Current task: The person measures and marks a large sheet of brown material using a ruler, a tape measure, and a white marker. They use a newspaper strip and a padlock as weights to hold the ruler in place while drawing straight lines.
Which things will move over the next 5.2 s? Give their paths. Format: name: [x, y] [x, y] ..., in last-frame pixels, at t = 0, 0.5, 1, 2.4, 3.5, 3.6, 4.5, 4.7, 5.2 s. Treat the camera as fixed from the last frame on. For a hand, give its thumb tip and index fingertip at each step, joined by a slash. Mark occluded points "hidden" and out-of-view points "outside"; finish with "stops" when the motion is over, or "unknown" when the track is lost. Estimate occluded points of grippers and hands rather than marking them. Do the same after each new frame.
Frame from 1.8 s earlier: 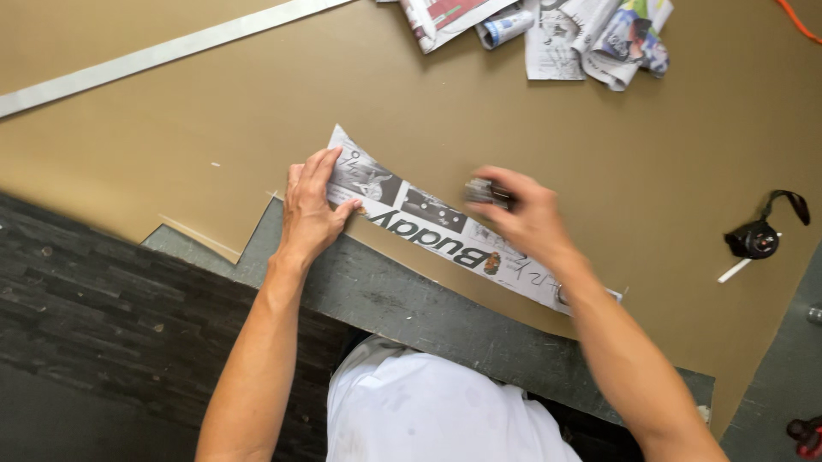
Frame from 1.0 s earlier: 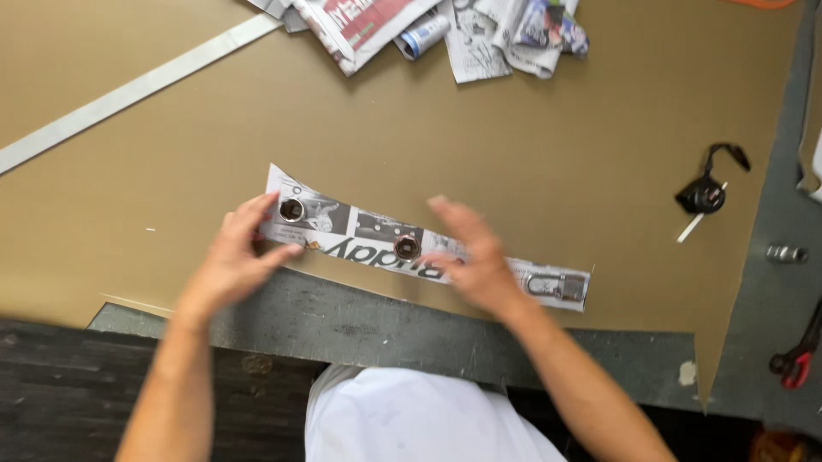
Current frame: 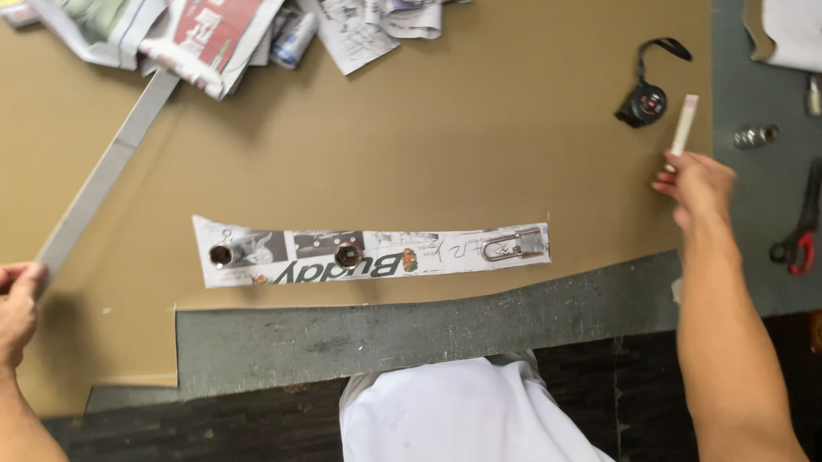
long metal ruler: [103, 177] [260, 261] [411, 341] [524, 302] [518, 306] [518, 304] [515, 303] stops
white marker pen: [682, 130] [726, 150] [814, 201] [701, 234] [693, 242] stops
right hand: [671, 155]/[670, 153] [728, 196]/[738, 167] [801, 210]/[783, 206] [692, 269]/[695, 252] [688, 273]/[690, 258] stops

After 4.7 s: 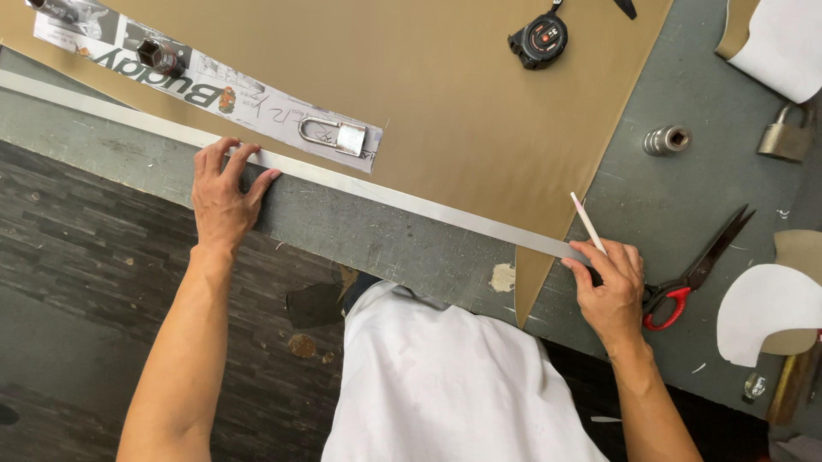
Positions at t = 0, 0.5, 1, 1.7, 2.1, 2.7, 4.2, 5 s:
long metal ruler: [267, 158] [272, 158] [270, 160] [274, 162] [274, 161] [278, 163] [259, 179] [259, 179]
white marker pen: [588, 225] [589, 224] [588, 223] [588, 229] [587, 228] [595, 224] [427, 189] [399, 180]
left hand: [278, 173]/[256, 148] [277, 173]/[256, 147] [278, 172]/[256, 145] [279, 174]/[257, 148] [280, 174]/[259, 148] [410, 243]/[405, 212] [450, 260]/[447, 226] [447, 257]/[443, 219]
right hand: [567, 261]/[575, 244] [566, 258]/[575, 242] [567, 258]/[575, 242] [566, 261]/[575, 244] [566, 261]/[574, 243] [572, 258]/[581, 240] [435, 191]/[428, 188] [401, 189]/[413, 190]

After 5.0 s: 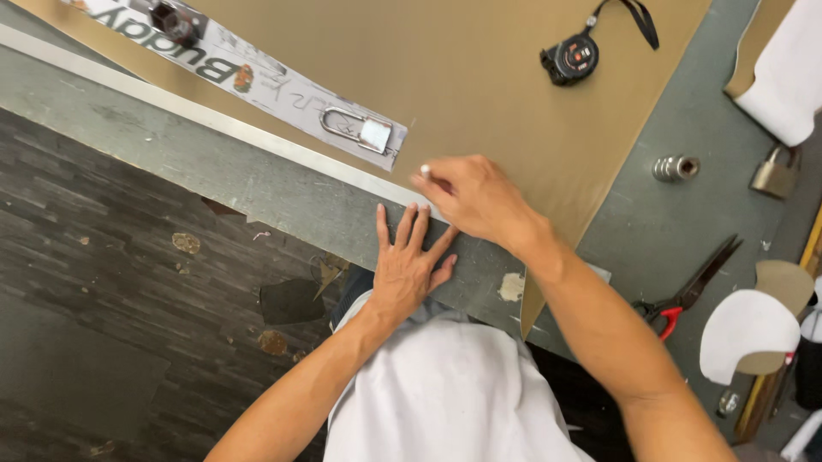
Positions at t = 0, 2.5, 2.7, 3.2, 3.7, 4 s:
white marker pen: [428, 173] [563, 191] [583, 161] [590, 213] [461, 250] [449, 251]
black tape measure: [572, 59] [572, 59] [572, 59] [553, 111] [451, 301] [450, 296]
right hand: [430, 183]/[438, 186] [563, 187]/[576, 172] [543, 187]/[558, 169] [571, 221]/[575, 207] [460, 267]/[450, 259] [445, 275]/[440, 265]

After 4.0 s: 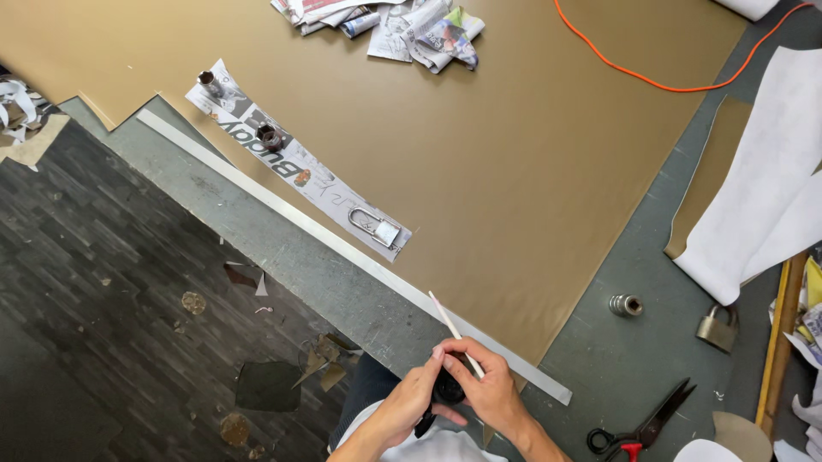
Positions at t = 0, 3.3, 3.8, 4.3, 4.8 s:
long metal ruler: [342, 248] [342, 248] [342, 248] [362, 234] [374, 277]
white marker pen: [456, 334] [616, 179] [593, 177] [490, 326] [489, 319]
black tape measure: [450, 382] hidden [385, 358] [415, 367] [449, 337]
left hand: [434, 349]/[468, 376] [288, 209]/[294, 215] [360, 331]/[393, 329] [414, 345]/[419, 347] [469, 334]/[444, 315]
right hand: [448, 360]/[443, 351] [619, 146]/[628, 129] [587, 192]/[591, 175] [479, 330]/[490, 318] [468, 322]/[460, 329]

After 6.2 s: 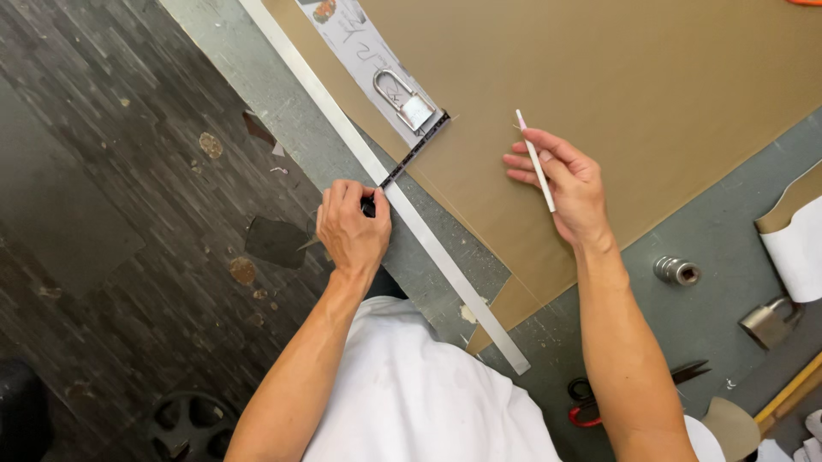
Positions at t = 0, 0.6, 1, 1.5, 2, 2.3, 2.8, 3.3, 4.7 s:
white marker pen: [536, 160] [547, 158] [527, 154] [511, 148] [506, 149] [506, 150] [504, 150] [503, 143] [621, 299]
black tape measure: [367, 205] [370, 206] [371, 207] [371, 209] [372, 210] [372, 211] [374, 211] [373, 206] [460, 333]
left hand: [382, 192]/[373, 196] [384, 193]/[374, 199] [384, 193]/[376, 200] [384, 194]/[376, 201] [384, 195]/[377, 203] [385, 196]/[377, 203] [386, 195]/[378, 203] [386, 194]/[377, 198] [471, 324]/[462, 328]
right hand: [540, 150]/[526, 131] [532, 149]/[515, 148] [514, 141]/[494, 132] [485, 138]/[480, 129] [481, 142]/[476, 132] [482, 143]/[477, 133] [479, 141]/[474, 133] [480, 139]/[473, 132] [595, 277]/[591, 255]

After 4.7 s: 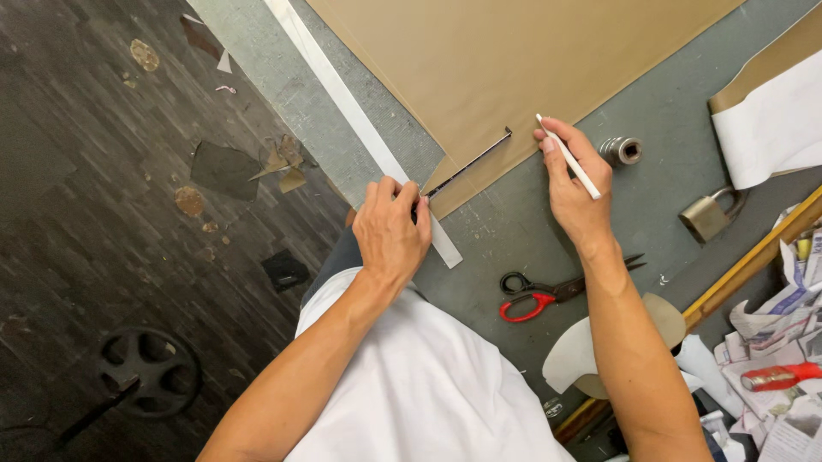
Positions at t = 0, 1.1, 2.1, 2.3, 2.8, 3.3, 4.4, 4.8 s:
long metal ruler: [347, 105] [347, 105] [347, 105] [347, 105] [347, 105] [347, 105] [347, 105] [291, 38]
white marker pen: [569, 157] [563, 169] [567, 172] [564, 170] [561, 173] [561, 174] [556, 197] [472, 247]
black tape measure: [414, 209] [423, 217] [428, 220] [408, 208] [299, 75] [299, 76] [301, 88] [285, 111]
left hand: [424, 200]/[415, 204] [434, 208]/[425, 210] [436, 211]/[428, 212] [422, 196]/[409, 198] [310, 65]/[299, 70] [310, 66]/[299, 71] [313, 75]/[303, 77] [300, 84]/[293, 93]
right hand: [546, 142]/[544, 123] [538, 158]/[535, 149] [538, 157]/[536, 152] [539, 157]/[536, 151] [539, 161]/[536, 148] [538, 161]/[535, 148] [540, 180]/[527, 162] [434, 258]/[450, 237]

